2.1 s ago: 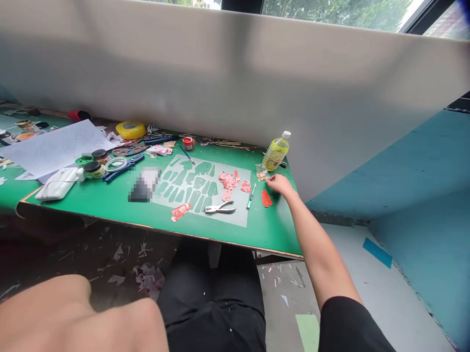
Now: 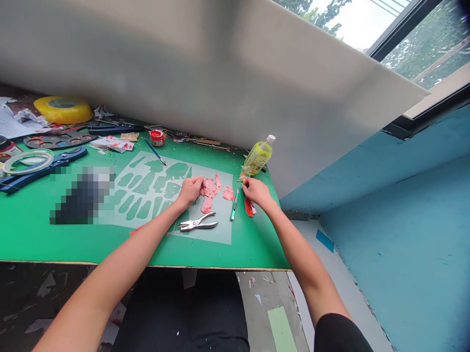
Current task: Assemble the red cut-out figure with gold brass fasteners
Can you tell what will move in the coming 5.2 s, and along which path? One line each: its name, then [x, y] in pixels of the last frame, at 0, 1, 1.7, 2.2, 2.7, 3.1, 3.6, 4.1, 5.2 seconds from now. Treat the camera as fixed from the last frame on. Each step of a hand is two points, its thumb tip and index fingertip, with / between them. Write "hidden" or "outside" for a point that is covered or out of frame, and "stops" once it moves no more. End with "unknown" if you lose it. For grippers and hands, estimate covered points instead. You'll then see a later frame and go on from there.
red cut-out jointed figure: [210, 190] [210, 190] [213, 189] [218, 192] [225, 181] [219, 167] [209, 168] [210, 166] [207, 163]
red cut-out skirt piece: [228, 194] hidden [205, 202] [215, 199] [213, 188] [216, 186] [217, 183] [215, 184] [213, 184]
small gold brass fastener: [243, 182] hidden hidden hidden hidden [224, 181] hidden hidden [222, 184]
left hand: [205, 176]/[204, 188] [233, 210]/[229, 201] [208, 200]/[206, 197] [219, 197]/[214, 195] [221, 186]/[217, 185] [218, 183]/[216, 180] [215, 181]/[204, 173] [214, 178]/[202, 164] [212, 178]/[201, 160]
right hand: [244, 186]/[243, 188] [232, 183]/[231, 181] [225, 179]/[223, 183] [225, 183]/[223, 184] [231, 176]/[231, 181] [226, 182]/[222, 181] [223, 183]/[221, 190] [219, 186]/[220, 196] [225, 183]/[226, 179]

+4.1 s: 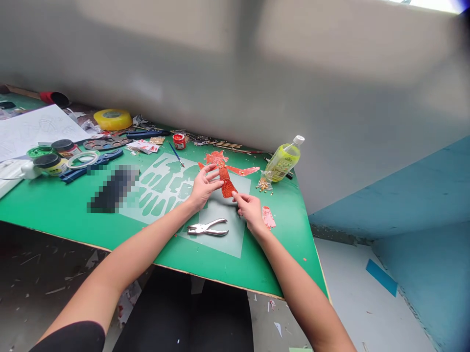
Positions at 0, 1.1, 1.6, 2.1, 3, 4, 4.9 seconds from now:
red cut-out jointed figure: [221, 168] [219, 165] [227, 170] [232, 170] [234, 172] [221, 184] [218, 179]
red cut-out skirt piece: [228, 189] [226, 189] [228, 194] [228, 198] [234, 191] [242, 187] [238, 187]
left hand: [226, 182]/[216, 167] [224, 181]/[216, 163] [229, 186]/[223, 165] [231, 189]/[229, 168] [233, 188]/[224, 165] [234, 191]/[233, 191] [233, 190]/[229, 188]
right hand: [231, 190]/[232, 202] [238, 188]/[240, 184] [232, 192]/[232, 192] stops

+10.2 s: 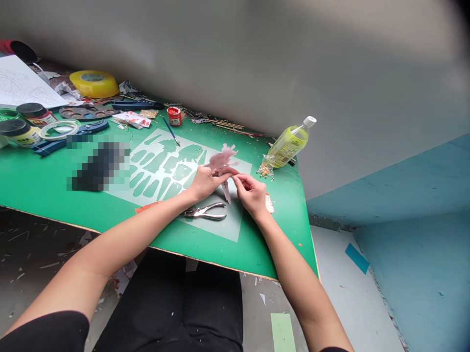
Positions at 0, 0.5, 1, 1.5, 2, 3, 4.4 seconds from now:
red cut-out jointed figure: [222, 165] [221, 164] [221, 165] [221, 165] [219, 163] [224, 166] [236, 174]
red cut-out skirt piece: [237, 173] [239, 174] [240, 172] [238, 172] [239, 172] [239, 174] [226, 195]
left hand: [233, 173]/[234, 172] [232, 174]/[230, 175] [233, 176]/[217, 183] [232, 174]/[224, 181] [232, 175]/[219, 181] [234, 180]/[232, 176] [230, 188]/[234, 174]

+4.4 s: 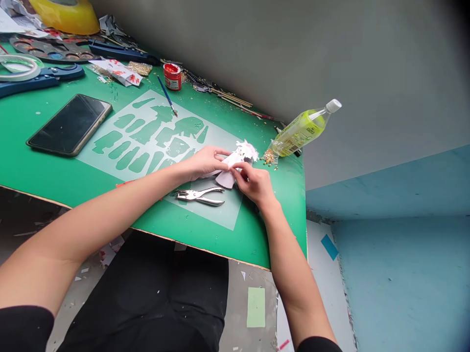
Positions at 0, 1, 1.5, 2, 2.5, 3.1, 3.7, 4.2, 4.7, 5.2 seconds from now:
red cut-out jointed figure: [239, 156] [239, 157] [239, 157] [239, 156] [244, 149] [240, 144] [242, 142] [244, 140] stops
red cut-out skirt piece: [225, 179] [225, 177] [225, 178] [226, 177] [229, 173] stops
left hand: [232, 172]/[237, 156] [234, 172]/[234, 163] [234, 172]/[234, 162] [236, 171]/[235, 162] [239, 166]/[238, 153] [241, 164]/[239, 157] [240, 166]/[238, 152] [241, 165]/[236, 147] stops
right hand: [233, 170]/[232, 169] [232, 168]/[231, 173] [232, 168]/[231, 173] [234, 166]/[234, 169] [235, 160]/[242, 160] [236, 161]/[241, 159] [238, 160]/[238, 164] [241, 158]/[238, 164] [238, 160]/[238, 168] [245, 155]/[242, 170]

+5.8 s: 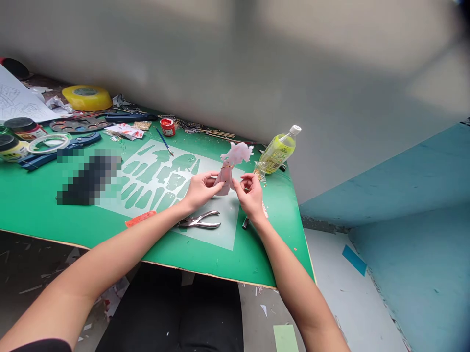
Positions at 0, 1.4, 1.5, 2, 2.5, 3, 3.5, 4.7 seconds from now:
red cut-out jointed figure: [230, 166] [249, 175] [242, 175] [230, 185] [235, 180] stops
red cut-out skirt piece: [222, 188] [230, 191] [228, 195] [221, 200] [235, 205] [229, 204] stops
small gold brass fastener: hidden [241, 189] [237, 191] [234, 194] [231, 196] hidden hidden hidden
left hand: [227, 185]/[225, 176] [229, 180]/[235, 185] [232, 186]/[237, 186] [229, 189]/[233, 188] [229, 191]/[236, 187] [232, 193]/[234, 192] [230, 189]/[232, 190] [231, 187]/[234, 187]
right hand: [231, 179]/[238, 177] [257, 171]/[240, 168] [250, 171]/[235, 170] [239, 178]/[223, 178] [234, 178]/[230, 181] [234, 178]/[232, 182] [232, 179]/[229, 180] [232, 181]/[223, 182]

